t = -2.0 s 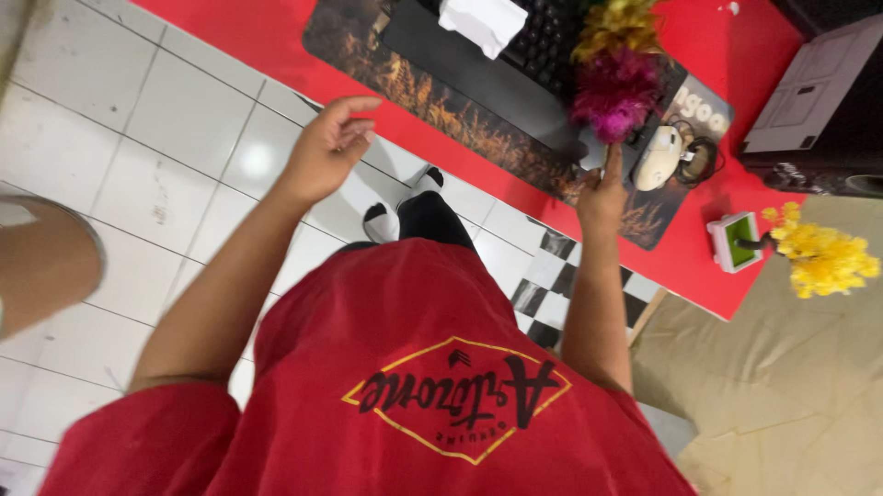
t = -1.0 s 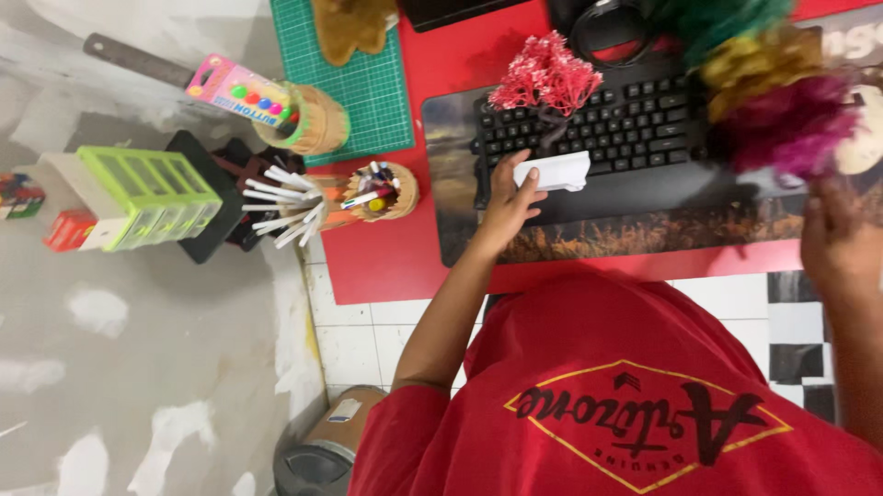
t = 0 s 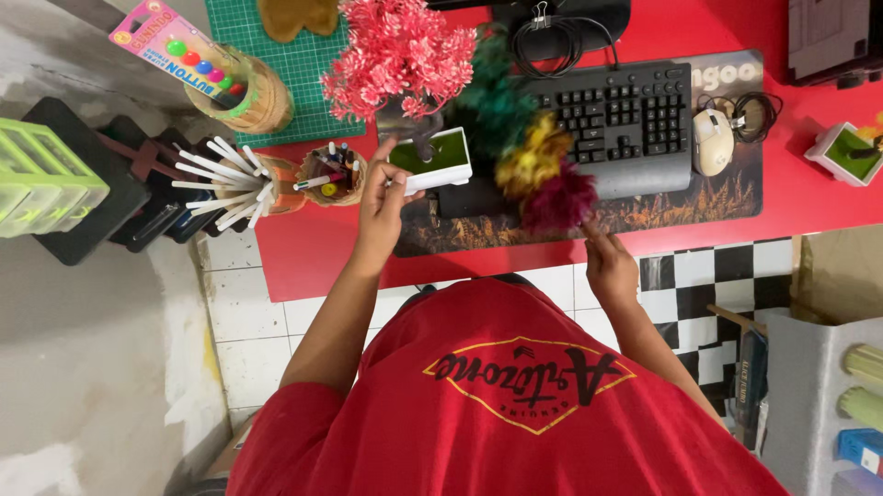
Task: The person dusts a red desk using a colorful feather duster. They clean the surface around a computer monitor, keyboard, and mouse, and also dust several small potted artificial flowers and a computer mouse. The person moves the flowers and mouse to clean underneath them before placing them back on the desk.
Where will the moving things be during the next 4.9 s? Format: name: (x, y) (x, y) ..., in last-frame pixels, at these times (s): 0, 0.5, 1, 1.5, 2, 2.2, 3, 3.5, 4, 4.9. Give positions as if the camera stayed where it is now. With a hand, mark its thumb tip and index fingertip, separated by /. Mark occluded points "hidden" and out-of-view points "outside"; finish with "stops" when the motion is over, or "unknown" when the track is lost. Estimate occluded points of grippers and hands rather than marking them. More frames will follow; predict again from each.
multicolored feather duster: (534, 158) (517, 117) (487, 44) (462, 28) (426, 27) (460, 21) (443, 80) (454, 172) (520, 168) (534, 163)
pink artificial plant in white pot: (414, 96) (340, 100) (278, 107) (240, 109) (244, 81) (236, 73) (262, 76) (309, 100) (424, 128) (467, 172)
left hand: (399, 173)/(406, 179) (338, 178)/(346, 186) (291, 187)/(301, 198) (270, 182)/(281, 192) (278, 168)/(289, 180) (274, 164)/(287, 176) (294, 150)/(304, 159) (325, 148)/(333, 157) (400, 171)/(404, 179) (413, 201)/(419, 206)
right hand: (587, 243)/(585, 223) (586, 203)/(579, 180) (545, 129)/(532, 97) (523, 91)/(512, 63) (505, 90)/(495, 67) (515, 83)/(508, 60) (525, 148)/(513, 129) (555, 216)/(532, 200) (613, 234)/(602, 214) (614, 230)/(605, 208)

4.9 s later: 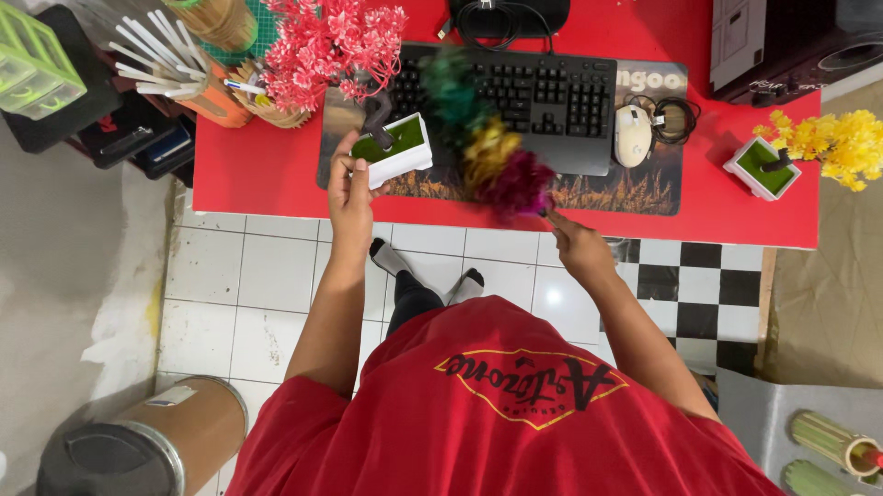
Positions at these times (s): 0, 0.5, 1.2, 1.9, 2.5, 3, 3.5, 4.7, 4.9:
multicolored feather duster: (493, 156) (438, 191) (504, 164) (493, 164) (576, 188) (550, 200) (502, 138) (626, 57) (601, 29)
pink artificial plant in white pot: (359, 94) (334, 96) (308, 133) (299, 175) (278, 154) stops
coiled black cable with binder clip: (486, 23) (486, 23) (486, 23) (486, 23) (486, 23) (486, 23) (486, 23) (482, 17) (490, 46)
left hand: (360, 161)/(367, 168) (352, 164)/(357, 166) (354, 188)/(349, 182) (331, 204)/(327, 203) (354, 201)/(316, 191) (393, 207)/(370, 185) (418, 165)/(412, 141) (466, 25)/(462, 1) (482, 69)/(484, 48)
right hand: (560, 228)/(553, 206) (525, 228)/(513, 211) (567, 239)/(560, 221) (562, 232)/(553, 212) (613, 268)/(612, 247) (611, 268)/(608, 248) (571, 214)/(567, 194) (662, 157)/(665, 136) (641, 113)/(638, 86)

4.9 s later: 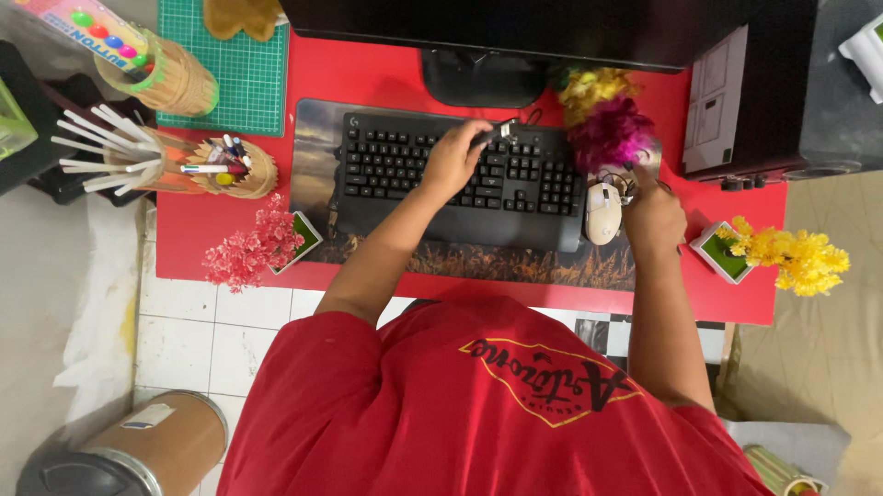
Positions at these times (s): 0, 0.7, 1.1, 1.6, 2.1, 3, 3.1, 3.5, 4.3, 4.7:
multicolored feather duster: (602, 107) (565, 129) (551, 147) (533, 133) (427, 120) (502, 126) (464, 124) (480, 119) (502, 126) (640, 144)
coiled black cable with binder clip: (493, 135) (507, 204) (503, 205) (503, 200) (499, 200) (503, 199) (504, 198) (500, 199) (504, 199) (510, 193)
left hand: (482, 143)/(485, 125) (500, 228)/(515, 213) (493, 230)/(516, 218) (487, 229)/(511, 217) (482, 230)/(509, 215) (482, 224)/(508, 214) (483, 225)/(508, 214) (479, 228)/(505, 215) (483, 229)/(510, 218) (490, 228)/(513, 216)
right hand: (639, 193)/(636, 165) (663, 190)/(648, 169) (674, 193)/(654, 171) (637, 183)/(620, 164) (544, 155)/(515, 135) (617, 160)/(599, 145) (580, 149)/(555, 134) (596, 141)/(575, 129) (609, 155)/(597, 139) (717, 223)/(713, 196)

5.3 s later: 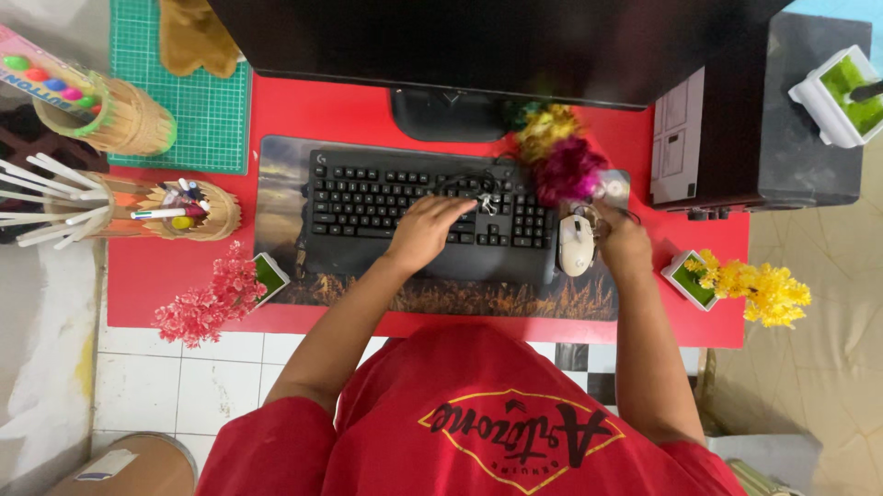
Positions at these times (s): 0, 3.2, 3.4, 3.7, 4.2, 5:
multicolored feather duster: (555, 145) (582, 150) (575, 148) (568, 160) (570, 195) (547, 318)
coiled black cable with binder clip: (466, 194) (475, 131) (473, 128) (470, 131) hidden hidden
left hand: (445, 219)/(472, 202) (458, 133)/(444, 122) (459, 133)/(445, 123) (455, 173)/(451, 141) (429, 253)/(445, 226) (422, 249)/(452, 237)
right hand: (601, 223)/(597, 201) (588, 201)/(601, 169) (577, 198)/(595, 172) (604, 233)/(600, 202) (593, 273)/(595, 248) (611, 408)/(608, 386)

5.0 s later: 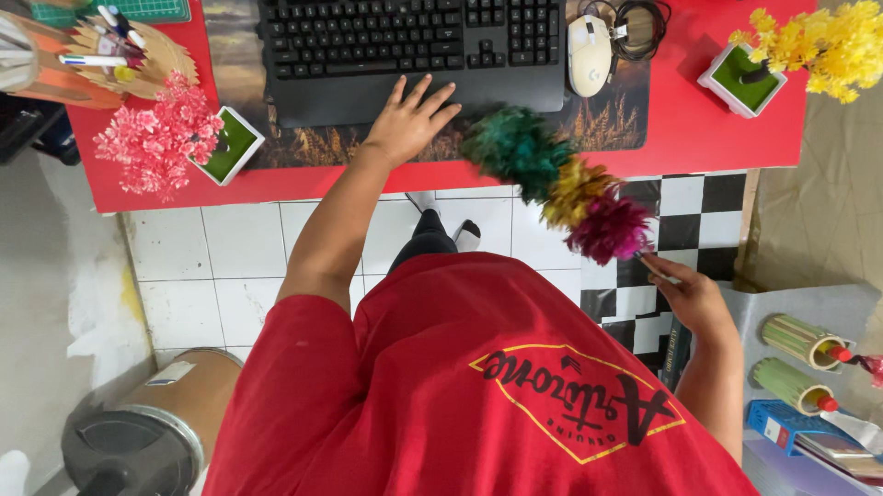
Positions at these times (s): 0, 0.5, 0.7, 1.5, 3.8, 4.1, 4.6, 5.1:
multicolored feather duster: (575, 193) (553, 174) (534, 151) (509, 97) (431, 106) (326, 86) (438, 122) (556, 190)
black keyboard: (414, 52) (409, 66) (399, 64) hidden (339, 18) (371, 32) (364, 44) (369, 53)
left hand: (425, 125)/(458, 105) (416, 92)/(430, 79) (412, 83)/(417, 76) (405, 45)/(382, 53) (374, 40)/(380, 21) (387, 66)/(397, 45) (382, 98)/(394, 84) (395, 115)/(423, 100)
right hand: (655, 281)/(651, 258) (623, 270)/(621, 245) (609, 243)/(606, 217) (574, 194)/(567, 165) (503, 190)/(484, 173) (435, 151)/(400, 129) (519, 192)/(498, 178) (602, 277)/(598, 261)

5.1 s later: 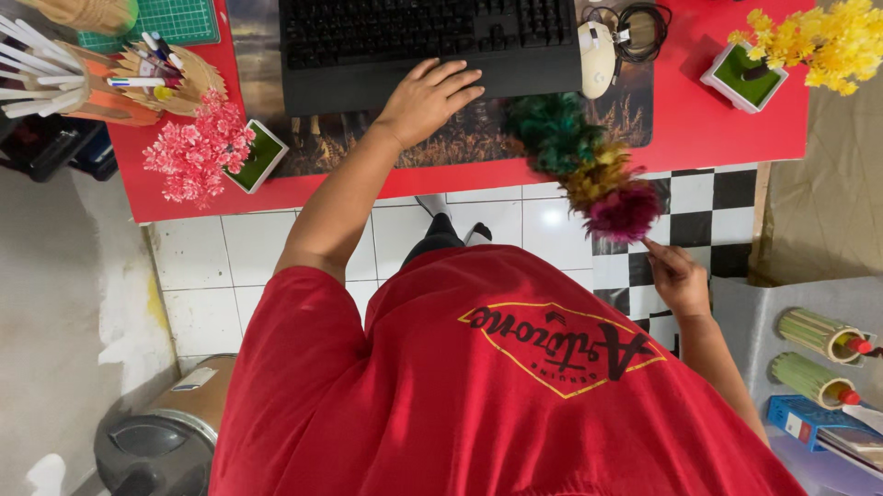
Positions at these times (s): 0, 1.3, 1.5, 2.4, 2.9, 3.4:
multicolored feather duster: (596, 176) (512, 69) (414, 38) (401, 62) stops
black keyboard: (430, 44) (429, 65) (429, 65) (431, 74) (439, 79) outside
left hand: (448, 104)/(477, 88) (423, 124)/(417, 82) (372, 117)/(334, 79) (344, 120)/(296, 104) (351, 131)/(304, 115) outside
right hand: (651, 256)/(646, 239) (567, 174)/(564, 158) (487, 135)/(487, 117) (550, 141)/(563, 108) (560, 148)/(567, 118) outside

